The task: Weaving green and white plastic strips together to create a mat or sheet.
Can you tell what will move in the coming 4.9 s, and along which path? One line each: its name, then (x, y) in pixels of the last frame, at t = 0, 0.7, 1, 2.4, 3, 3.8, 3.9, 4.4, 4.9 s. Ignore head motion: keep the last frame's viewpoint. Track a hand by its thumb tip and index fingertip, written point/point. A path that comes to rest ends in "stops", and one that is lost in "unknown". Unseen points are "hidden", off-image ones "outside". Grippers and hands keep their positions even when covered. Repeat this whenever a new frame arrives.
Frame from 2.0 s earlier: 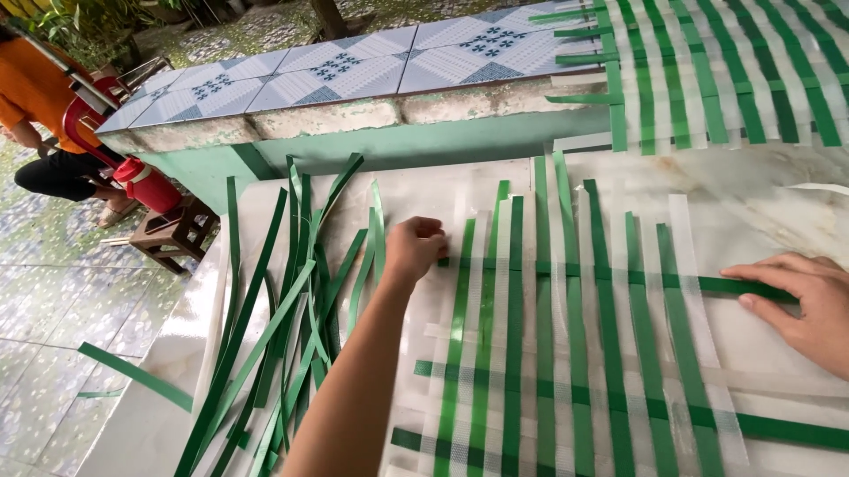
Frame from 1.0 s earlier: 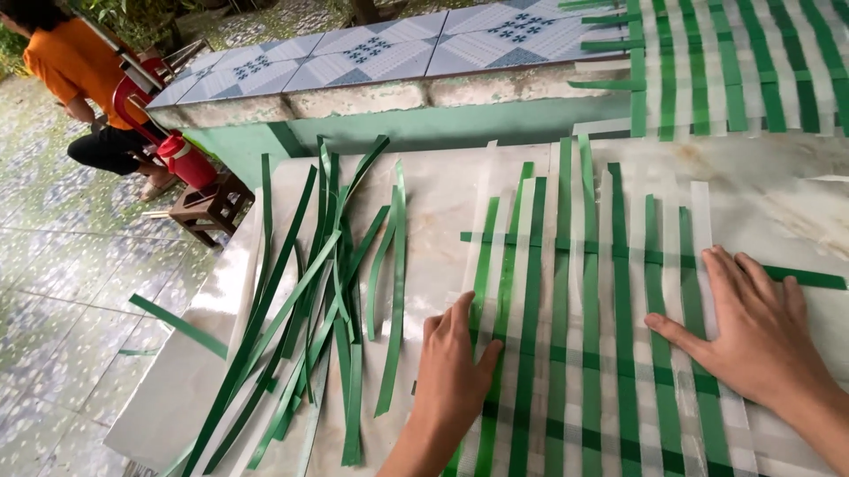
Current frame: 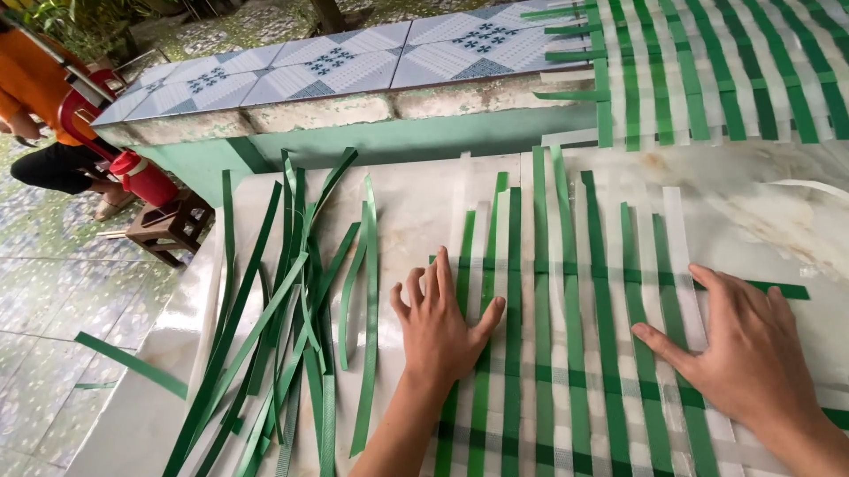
green plastic strip: (618, 274) (616, 310) (618, 308) (620, 304) (622, 308) stops
left hand: (501, 301)/(441, 251) (510, 305)/(437, 274) (565, 343)/(507, 285) (555, 335)/(492, 276) (550, 331)/(489, 278) (546, 327)/(493, 290) (563, 341)/(509, 285) (630, 389)/(595, 312) (585, 343)/(537, 278)
right hand: (638, 336)/(697, 269) (653, 326)/(712, 269) (676, 312)/(712, 276) (581, 365)/(600, 303) (584, 364)/(601, 306) (713, 323)/(723, 282) (696, 344)/(735, 294) (651, 389)/(740, 298) (655, 391)/(749, 291)

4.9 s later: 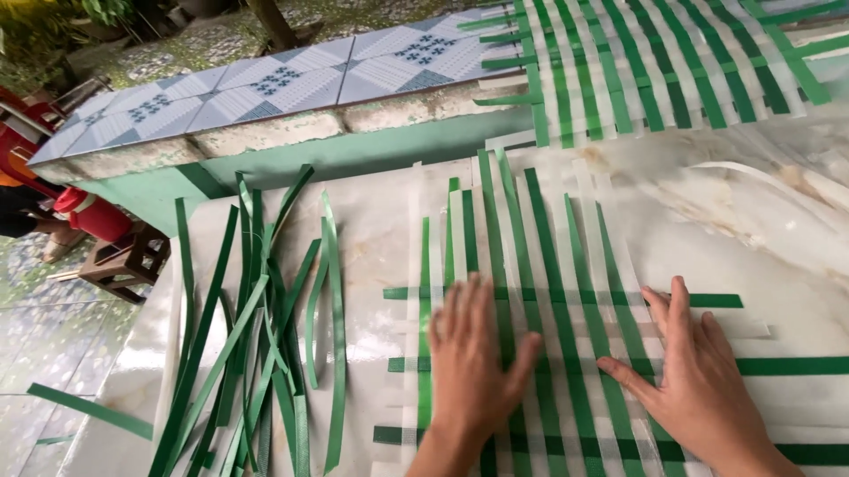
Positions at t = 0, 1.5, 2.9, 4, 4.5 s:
translucent white plastic strip: (578, 329) (576, 324) (573, 328) (560, 329) (552, 331)
left hand: (535, 336)/(487, 279) (507, 334)/(462, 287) (518, 342)/(467, 300) stops
right hand: (605, 373)/(673, 271) (593, 373)/(677, 276) (618, 395)/(684, 306) (619, 393)/(657, 315) (620, 394)/(658, 308)

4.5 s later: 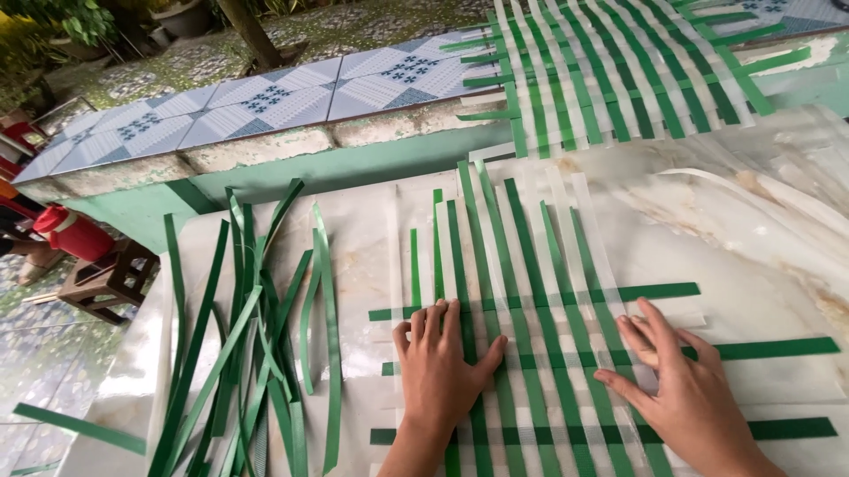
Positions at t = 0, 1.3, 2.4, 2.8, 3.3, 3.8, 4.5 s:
translucent white plastic strip: (536, 327) (531, 328) (552, 331) (555, 333) (544, 325) stops
left hand: (505, 340)/(457, 303) (484, 360)/(431, 318) (431, 339)/(372, 313) (365, 325)/(355, 319) (351, 337)/(357, 317) (367, 354)/(384, 351) (389, 388)/(383, 359)
right hand: (600, 384)/(630, 301) (596, 382)/(664, 292) (599, 385)/(640, 301) (598, 389)/(628, 307) (602, 381)/(634, 308) (644, 359)/(662, 318) (701, 347)/(698, 318)

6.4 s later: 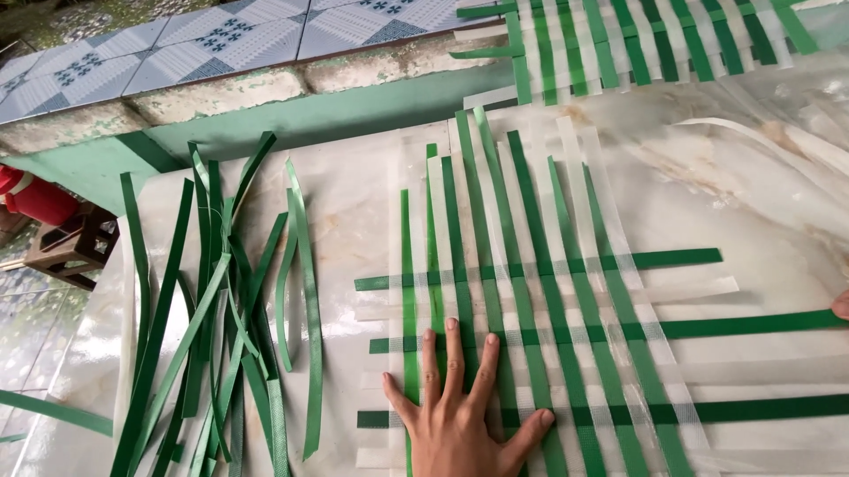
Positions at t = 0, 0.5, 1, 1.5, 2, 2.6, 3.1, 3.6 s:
long green plastic strip: hidden hidden hidden (559, 339) (557, 337) (595, 341) stops
left hand: (554, 408)/(495, 332) (554, 407)/(497, 334) (552, 407)/(496, 335) (557, 414)/(499, 339) (560, 412)/(501, 339) (570, 406)/(507, 335) (579, 401)/(519, 333) (584, 417)/(527, 338)

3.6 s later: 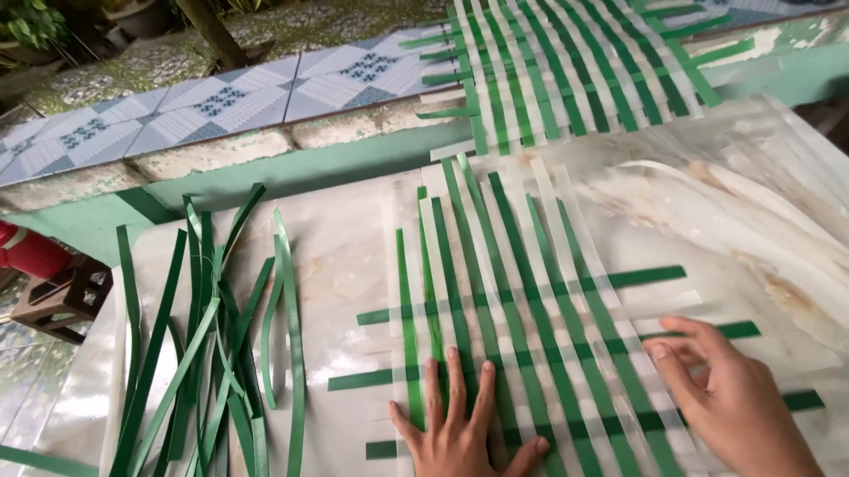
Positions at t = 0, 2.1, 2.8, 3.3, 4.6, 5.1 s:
left hand: (549, 435)/(490, 360) (341, 450)/(328, 423) (383, 406)/(379, 414) (381, 405)/(380, 416) (345, 409)/(346, 418) (340, 411)/(345, 413)
right hand: (657, 350)/(662, 329) outside/(831, 343) outside/(506, 376) outside/(442, 398) stops

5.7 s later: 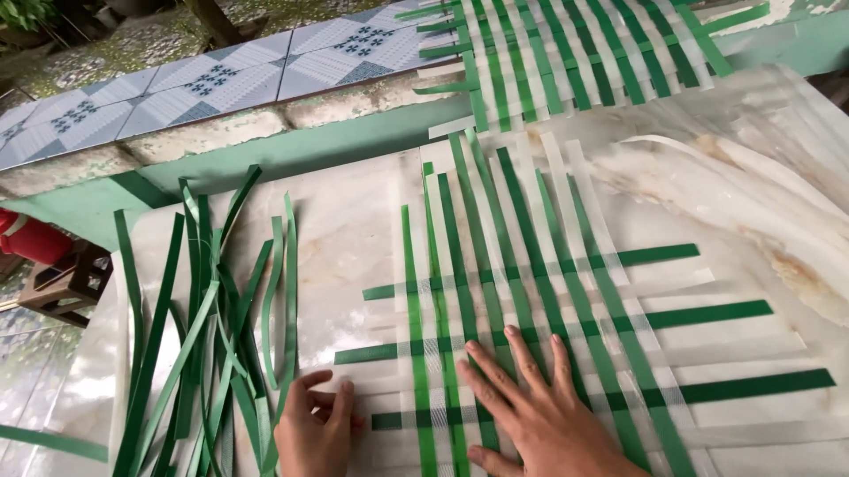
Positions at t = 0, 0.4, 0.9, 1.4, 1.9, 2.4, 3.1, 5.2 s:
dark green plastic strip: (604, 401) (604, 401) (597, 401) (594, 403) (589, 400) (561, 403) (568, 401) (568, 401)
left hand: (345, 382)/(333, 381) (310, 424)/(327, 411) (392, 430)/(393, 413) (397, 425)/(378, 429) (377, 406)/(366, 439) (353, 405)/(353, 435) (318, 425)/(326, 415) unknown
right hand: (463, 456)/(455, 363) (596, 377)/(577, 317) (438, 455)/(436, 366) (438, 451)/(435, 366) (436, 453)/(436, 365) (437, 451)/(437, 363) (440, 449)/(437, 362) (468, 401)/(466, 347)

